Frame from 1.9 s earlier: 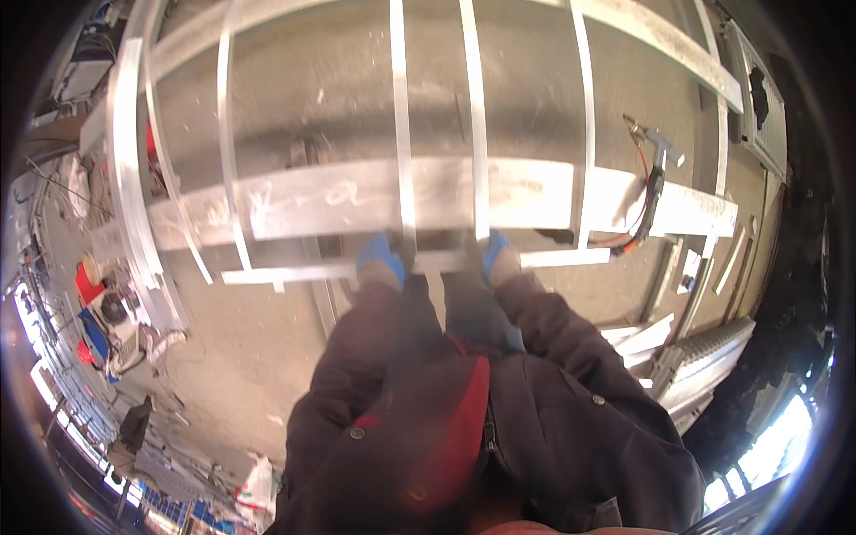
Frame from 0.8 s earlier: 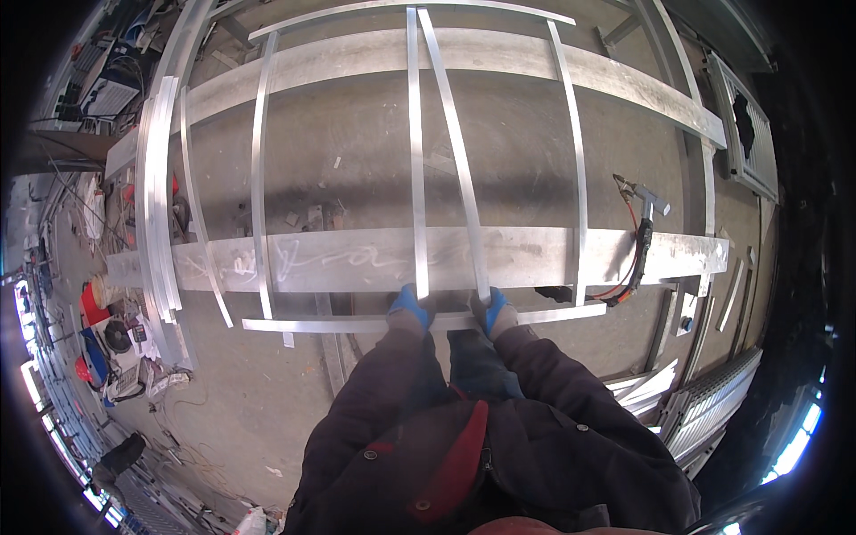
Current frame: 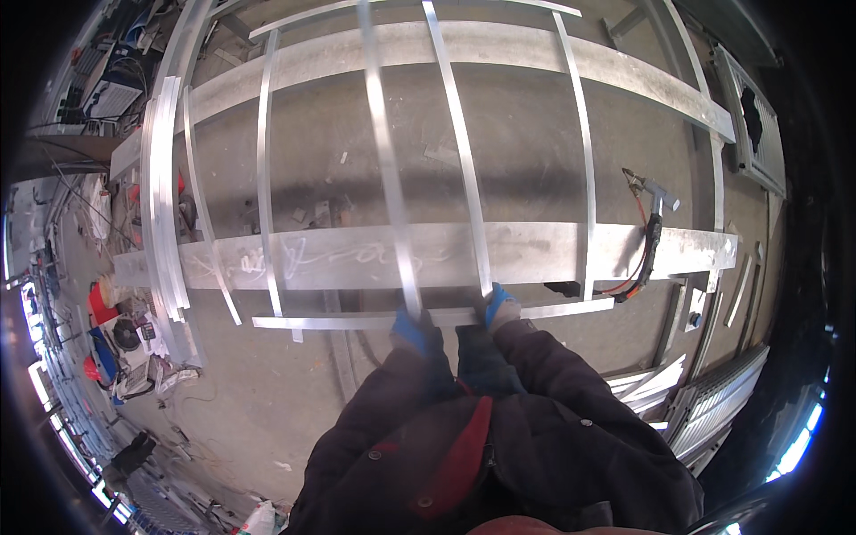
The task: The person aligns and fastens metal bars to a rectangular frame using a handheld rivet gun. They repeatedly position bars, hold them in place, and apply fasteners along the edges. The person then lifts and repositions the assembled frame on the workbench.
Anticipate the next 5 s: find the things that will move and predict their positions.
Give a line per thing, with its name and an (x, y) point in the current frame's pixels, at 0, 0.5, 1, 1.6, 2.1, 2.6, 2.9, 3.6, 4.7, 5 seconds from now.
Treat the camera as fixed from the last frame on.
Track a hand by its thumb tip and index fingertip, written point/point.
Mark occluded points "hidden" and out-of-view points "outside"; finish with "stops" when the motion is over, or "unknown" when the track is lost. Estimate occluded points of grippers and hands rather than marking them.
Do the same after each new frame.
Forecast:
aluminium square bar: (383, 142) (332, 150) (332, 154) (332, 155) (332, 154) (332, 155) (335, 173) (364, 296) stops
aluminium square bar: (463, 139) (442, 141) (444, 145) (442, 146) (442, 146) (441, 145) (443, 161) (452, 252) (449, 262) (452, 261)
left hand: (426, 306)/(412, 307) (372, 289)/(357, 285) (373, 285)/(356, 284) (373, 286)/(357, 284) (372, 288)/(357, 284) (372, 290)/(357, 286) (375, 285)/(356, 282) (431, 328)/(442, 320) (441, 321)/(443, 313) (443, 319)/(440, 309)
right hand: (475, 295)/(486, 296) (457, 298)/(468, 296) (454, 299)/(460, 297) (455, 299)/(461, 295) (453, 299)/(460, 295) (456, 303)/(459, 298) (447, 305)/(457, 298) (449, 301)/(452, 297) stops

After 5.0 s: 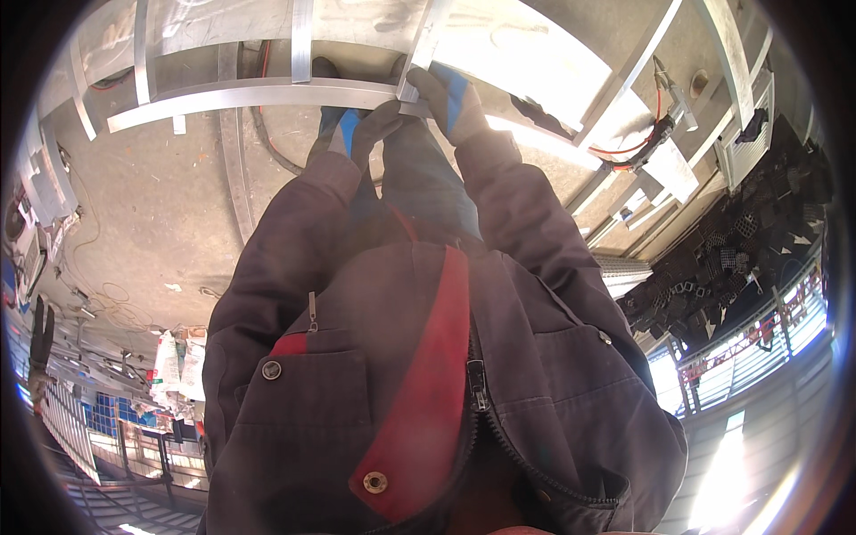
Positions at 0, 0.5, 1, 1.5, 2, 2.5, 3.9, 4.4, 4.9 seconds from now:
aluminium square bar: (432, 27) (436, 27) (437, 32) (440, 30) (442, 27) (448, 25) outside outside outside
left hand: (387, 104)/(382, 89) (389, 110)/(395, 102) (395, 101)/(403, 92) (407, 102)/(410, 94) (425, 100)/(422, 90) (423, 107)/(427, 96) (331, 132)/(334, 126) (154, 89)/(164, 75) (102, 82)/(98, 91)
right hand: (413, 75)/(407, 74) (420, 73)/(412, 73) (423, 73)/(416, 73) (427, 74)/(425, 80) (431, 72)/(430, 79) (437, 67)/(432, 76) (400, 43)/(405, 44) (331, 59)/(343, 66) (321, 65)/(349, 57)

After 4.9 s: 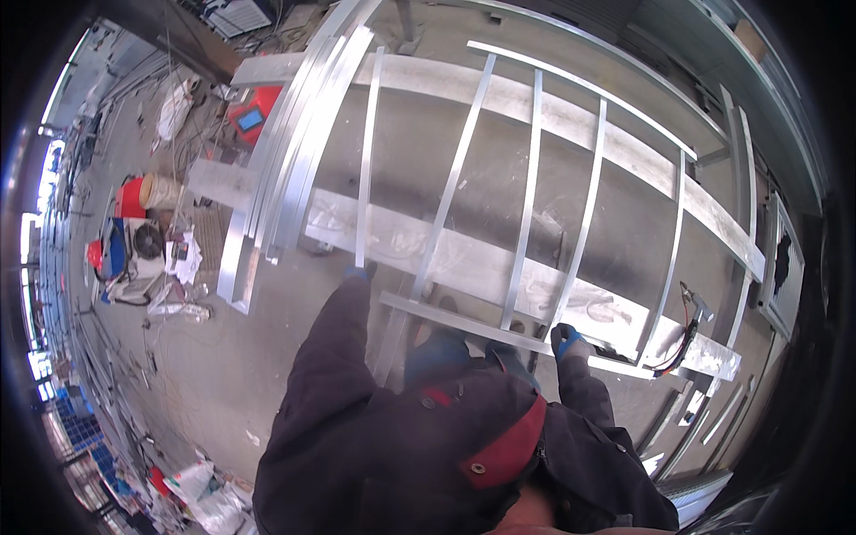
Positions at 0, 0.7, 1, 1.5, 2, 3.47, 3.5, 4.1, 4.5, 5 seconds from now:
aluminium square bar: (366, 154) (597, 139) (680, 198) (662, 273) (660, 242) (631, 320) (632, 319) (665, 277) stops
left hand: (370, 260)/(357, 262) (496, 325)/(495, 319) (526, 354)/(535, 341) (555, 343)/(554, 330) (556, 383)/(557, 373) (566, 367)/(568, 364) (565, 367)/(567, 365) (555, 344)/(558, 348) (556, 344)/(560, 347) (562, 347)/(564, 348)
right hand: (553, 329)/(559, 327) (508, 285)/(509, 281) (580, 312)/(582, 306) (588, 360)/(579, 362) (611, 328)/(612, 329) (620, 341)/(617, 339) (616, 346)/(611, 346) (599, 354)/(594, 350) stops

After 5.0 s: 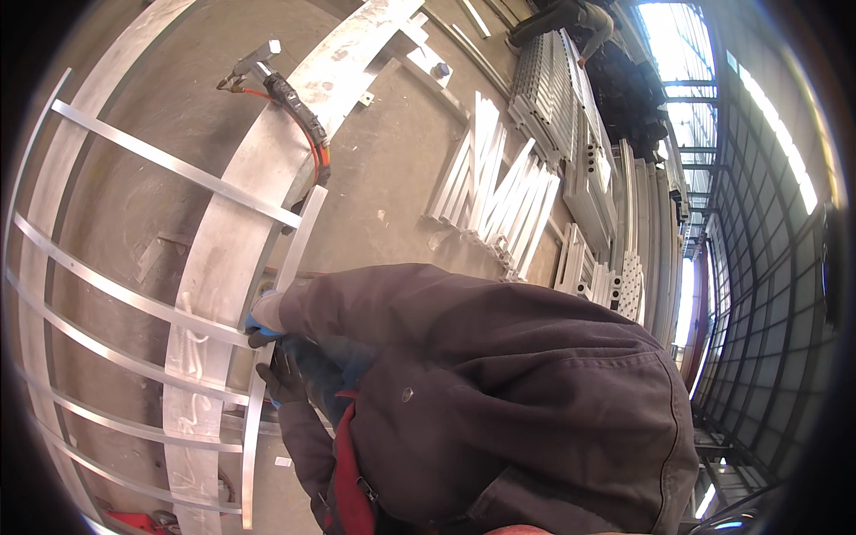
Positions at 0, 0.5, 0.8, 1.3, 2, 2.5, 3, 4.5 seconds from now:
aluminium square bar: (120, 293) (208, 310) (217, 310) (219, 312) (217, 310) (217, 310) (215, 308) (191, 295)
left hand: (258, 367)/(261, 355) (265, 359)/(276, 345) (268, 356)/(273, 345) (266, 356)/(268, 344) (266, 356)/(267, 343) (266, 354)/(269, 343) (265, 355)/(267, 343) (268, 349)/(274, 336)
right hand: (256, 344)/(260, 336) (258, 336)/(263, 324) (257, 333)/(270, 322) (256, 332)/(266, 323) (254, 333)/(264, 322) stops

